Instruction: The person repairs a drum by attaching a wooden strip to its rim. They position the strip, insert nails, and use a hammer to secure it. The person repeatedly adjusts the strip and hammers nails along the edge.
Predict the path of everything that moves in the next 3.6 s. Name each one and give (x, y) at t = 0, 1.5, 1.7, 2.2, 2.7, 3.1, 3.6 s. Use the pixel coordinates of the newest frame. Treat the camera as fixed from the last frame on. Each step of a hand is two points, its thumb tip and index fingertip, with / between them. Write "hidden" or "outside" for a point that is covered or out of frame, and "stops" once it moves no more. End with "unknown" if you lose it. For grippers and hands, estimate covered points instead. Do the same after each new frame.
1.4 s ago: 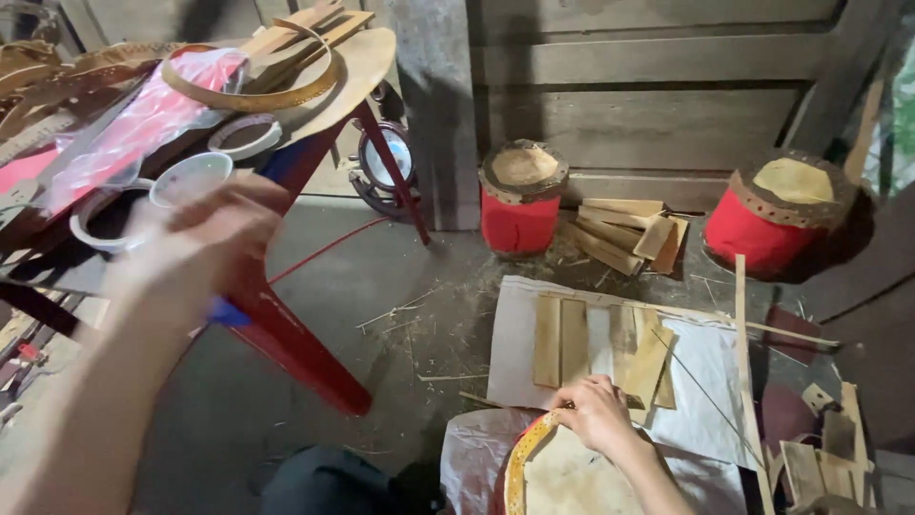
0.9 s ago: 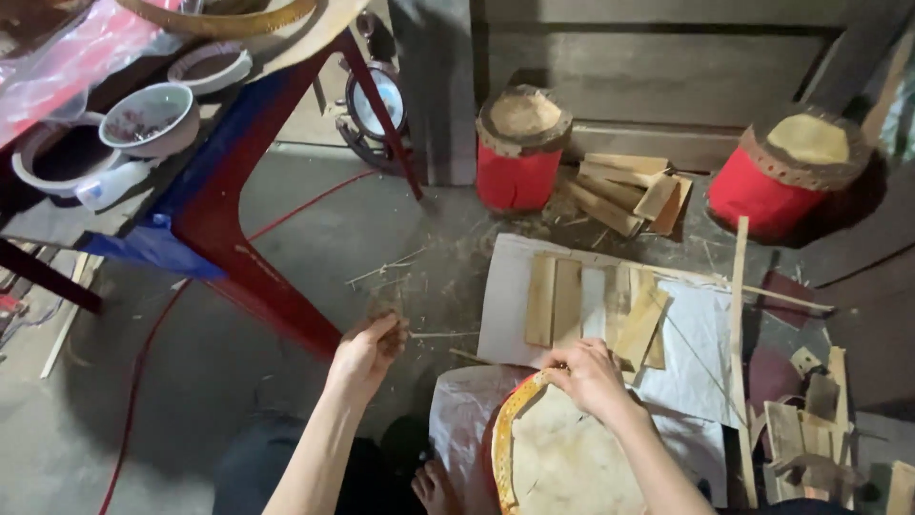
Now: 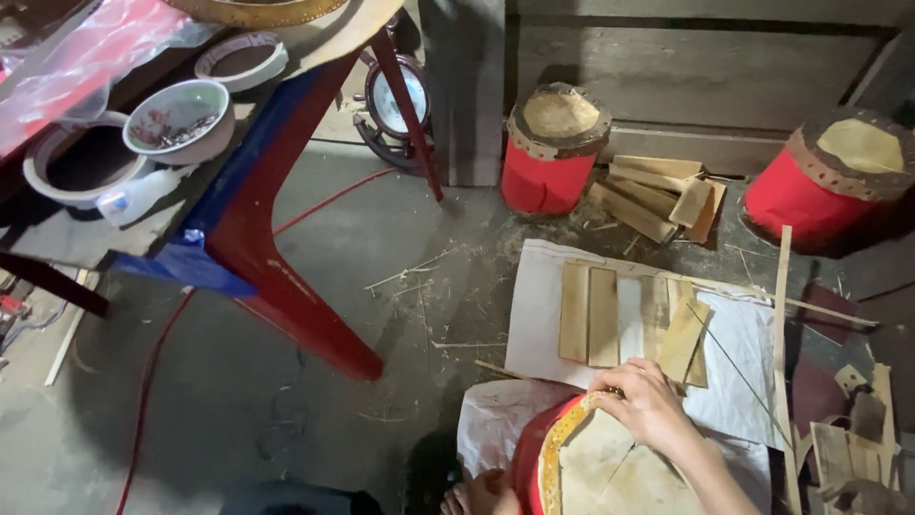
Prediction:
curved yellow wooden strip: (575, 415) (594, 400) (593, 400) (598, 401) stops
left hand: (511, 472)/(490, 475) (577, 393)/(579, 392) (572, 389)/(572, 387) (583, 404)/(585, 403) (592, 402)/(592, 400) (590, 405)/(594, 396) (592, 409)/(596, 401)

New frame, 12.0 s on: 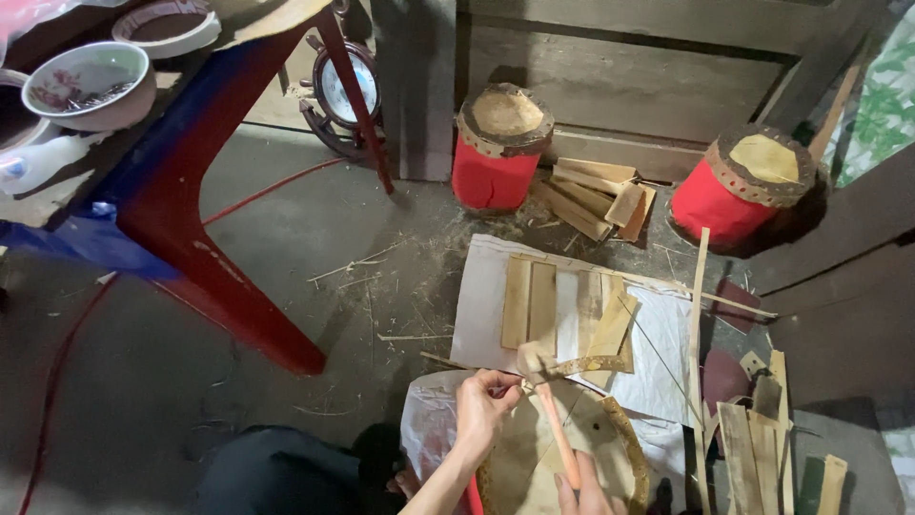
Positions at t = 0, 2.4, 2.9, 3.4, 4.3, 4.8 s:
claw hammer with wooden handle: (552, 415) (554, 431) (553, 425) (574, 427) (564, 419) (550, 419)
right hand: (556, 477)/(570, 455) (573, 497)/(586, 466) (574, 491)/(581, 471) (584, 503)/(579, 485) (571, 485)/(567, 466) (555, 484)/(565, 468)

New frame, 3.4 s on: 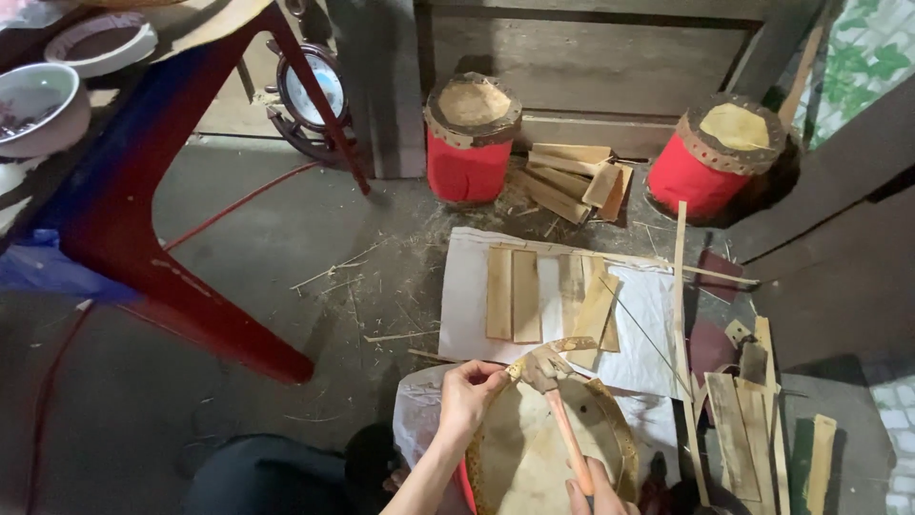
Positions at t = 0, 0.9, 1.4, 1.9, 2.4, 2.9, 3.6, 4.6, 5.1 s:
curved yellow wooden strip: (520, 366) (549, 350) (543, 353) (549, 350) (556, 348) (550, 350) stops
claw hammer with wooden handle: (559, 412) (548, 404) (536, 406) (542, 410) (548, 409) (544, 412) stops
right hand: (572, 486)/(567, 468) (557, 469)/(554, 451) (544, 470)/(554, 453) (545, 476)/(549, 455) (550, 472)/(545, 452) (551, 482)/(562, 448) (546, 485)/(552, 448) (546, 482)/(556, 449) (553, 485)/(564, 448)

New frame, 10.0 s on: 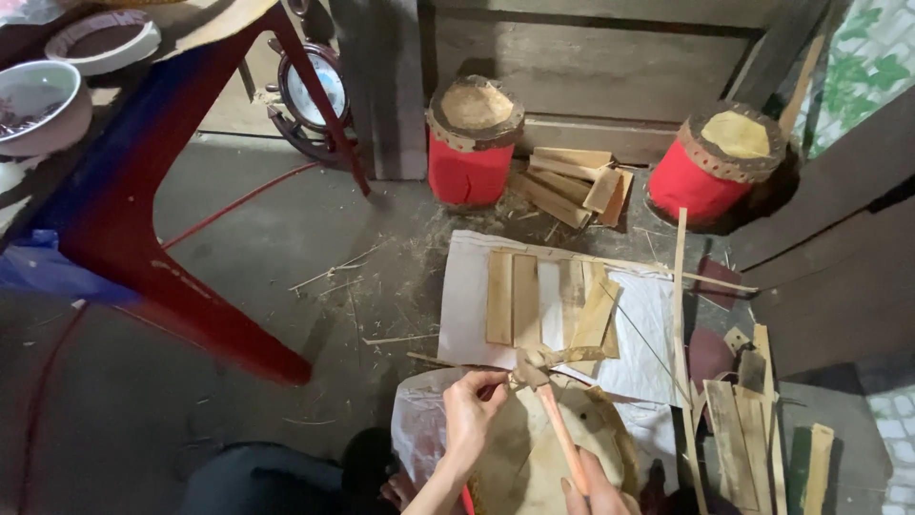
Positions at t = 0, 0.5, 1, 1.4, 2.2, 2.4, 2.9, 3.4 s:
curved yellow wooden strip: (552, 358) (555, 358) (546, 364) (520, 374) stops
claw hammer with wooden handle: (555, 416) (559, 410) (538, 412) (560, 429) (747, 481) (791, 494) (769, 493) outside
left hand: (507, 386)/(511, 376) (502, 389)/(507, 378) (501, 390)/(508, 378) (498, 383)/(505, 371) (430, 376)/(442, 373) (427, 387)/(437, 381) (476, 451)/(456, 403) (434, 496)/(455, 495)
right hand: (570, 482)/(581, 448) (560, 483)/(566, 449) (555, 487)/(566, 446) (567, 494)/(572, 464) unknown

